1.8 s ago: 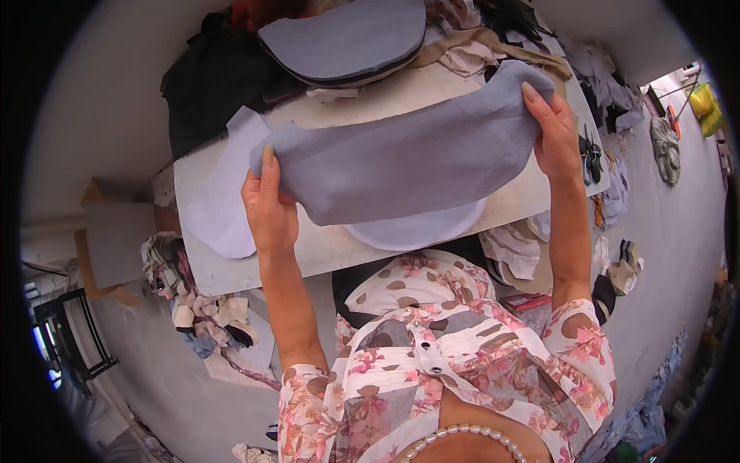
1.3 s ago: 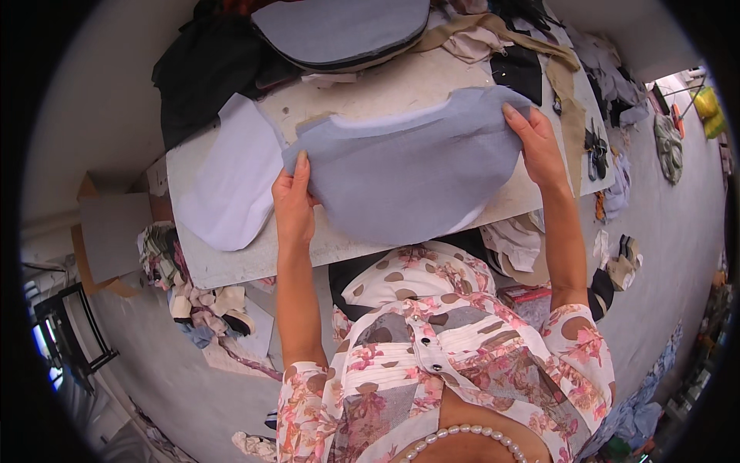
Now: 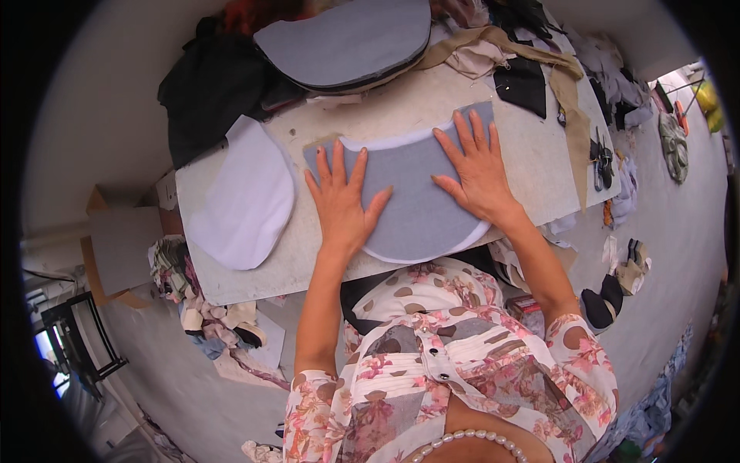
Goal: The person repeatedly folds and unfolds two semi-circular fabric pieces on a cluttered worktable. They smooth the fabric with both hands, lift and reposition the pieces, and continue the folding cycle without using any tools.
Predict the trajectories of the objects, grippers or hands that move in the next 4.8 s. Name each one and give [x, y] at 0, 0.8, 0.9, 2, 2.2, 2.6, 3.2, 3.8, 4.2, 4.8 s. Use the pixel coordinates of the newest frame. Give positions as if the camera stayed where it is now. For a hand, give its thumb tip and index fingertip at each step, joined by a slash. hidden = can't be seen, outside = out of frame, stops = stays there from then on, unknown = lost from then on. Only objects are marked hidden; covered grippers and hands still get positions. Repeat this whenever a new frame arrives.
sheer white curved fabric piece: [249, 203] [244, 201] [244, 205] [325, 207] [366, 221] [362, 261] [414, 213] [413, 201] stops
left hand: [387, 193]/[364, 153] [210, 278]/[207, 268] [209, 265]/[203, 255] [251, 292]/[300, 225] [293, 245]/[302, 217] [298, 265]/[293, 256] [322, 180]/[326, 187] [325, 167]/[319, 179] [336, 175]/[308, 161] [380, 189]/[354, 153]
right hand: [435, 178]/[439, 131] [252, 234]/[251, 227] [252, 228]/[256, 226] [362, 249]/[356, 244] [373, 275]/[364, 266] [420, 217]/[402, 197] [492, 147]/[490, 148] [482, 135]/[493, 140] [477, 140]/[492, 115] [442, 146]/[446, 111]

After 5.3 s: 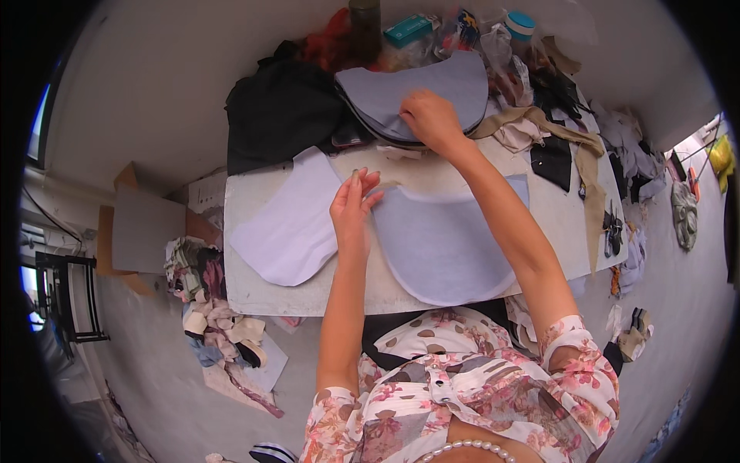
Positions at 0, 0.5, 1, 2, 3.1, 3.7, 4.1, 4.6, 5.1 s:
gray curved fabric piece: [410, 98] [399, 145] [438, 159] [449, 250] [445, 246] stops
left hand: [354, 174]/[366, 170] [384, 135]/[377, 127] [326, 159]/[331, 148] [376, 209]/[370, 211] [373, 211]/[363, 213] [374, 210]/[364, 215] [415, 230]/[401, 198] [456, 254]/[447, 214] [438, 242]/[428, 202]
right hand: [405, 118]/[406, 115] [401, 133]/[389, 124] [531, 141]/[530, 135] [520, 197]/[526, 205] [502, 273]/[491, 269] [511, 281]/[511, 275] [474, 258]/[477, 212] [489, 235]/[489, 195] [472, 246]/[474, 200]

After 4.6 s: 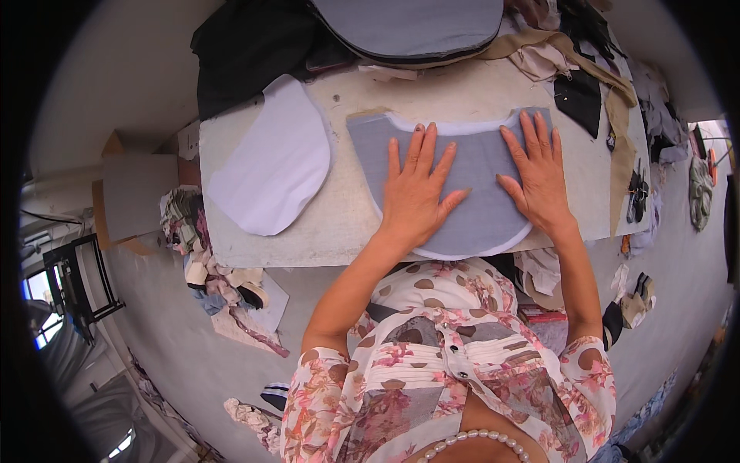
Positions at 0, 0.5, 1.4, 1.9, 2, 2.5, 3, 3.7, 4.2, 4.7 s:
sheer white curved fabric piece: [275, 164] [275, 164] [275, 164] [270, 165] [270, 165] [342, 84] [449, 91] [423, 231] [456, 209] [451, 191]
left hand: [462, 195]/[453, 147] [441, 179]/[428, 131] [334, 188]/[324, 166] [226, 232]/[226, 222] [233, 217]/[225, 207] [262, 206]/[236, 195] [310, 231]/[312, 192] [363, 219]/[365, 208] [368, 158]/[371, 161] [364, 143]/[356, 152]
right hand: [501, 176]/[505, 129] [481, 187]/[486, 133] [387, 148]/[385, 137] [282, 189]/[282, 188] [282, 189]/[282, 187] [373, 20]/[358, 28] [479, 184]/[475, 171] [467, 185]/[444, 158] [545, 168]/[550, 162] [533, 135]/[540, 140]

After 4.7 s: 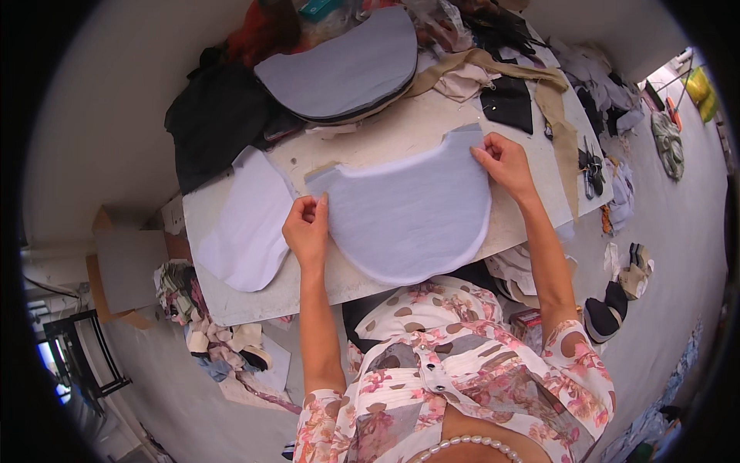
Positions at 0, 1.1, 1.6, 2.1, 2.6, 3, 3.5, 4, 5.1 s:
gray curved fabric piece: [343, 72] [343, 72] [336, 79] [341, 71] [339, 68] [335, 97] [329, 109] [380, 164] [408, 217]
left hand: [324, 196]/[320, 205] [370, 211]/[342, 178] [271, 214]/[272, 202] [296, 160]/[302, 153] [284, 122]/[304, 122] [279, 106]/[294, 106] [265, 126]/[257, 115] [239, 180]/[247, 162] [327, 193]/[320, 198]
right hand: [473, 151]/[481, 154] [447, 167]/[451, 132] [328, 96]/[333, 86] [327, 91]/[336, 87] [326, 93]/[331, 88] [343, 126]/[339, 120] [398, 72]/[388, 60] [505, 74]/[485, 73] [466, 141]/[478, 132]

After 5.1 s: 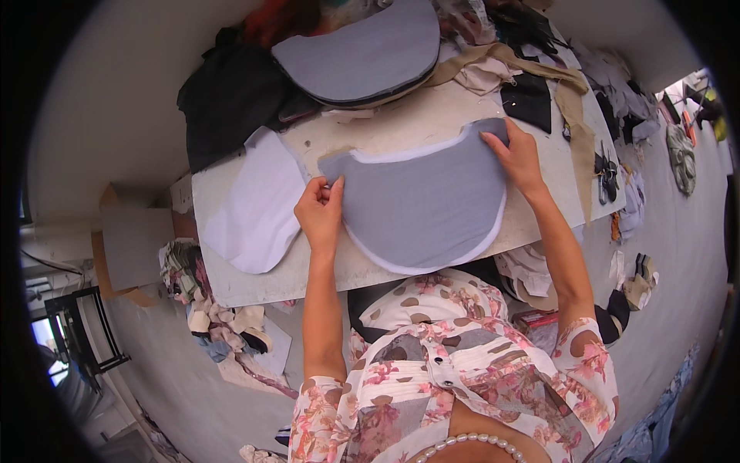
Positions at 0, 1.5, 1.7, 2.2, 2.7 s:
right hand: [481, 135]/[494, 127] [531, 192]/[541, 157] [563, 235]/[559, 186] [673, 390]/[706, 339] [688, 340]/[682, 268]

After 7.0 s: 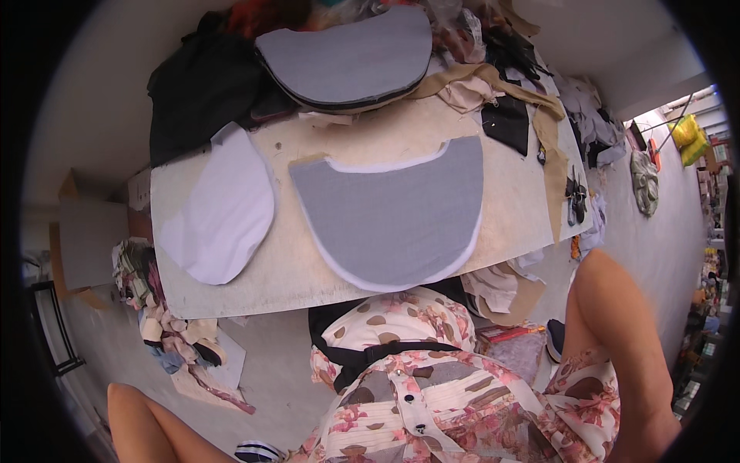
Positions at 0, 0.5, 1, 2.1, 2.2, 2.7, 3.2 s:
sheer white curved fabric piece: [223, 212] [223, 212] [223, 212] [235, 203] [234, 201] [253, 226] [305, 244]

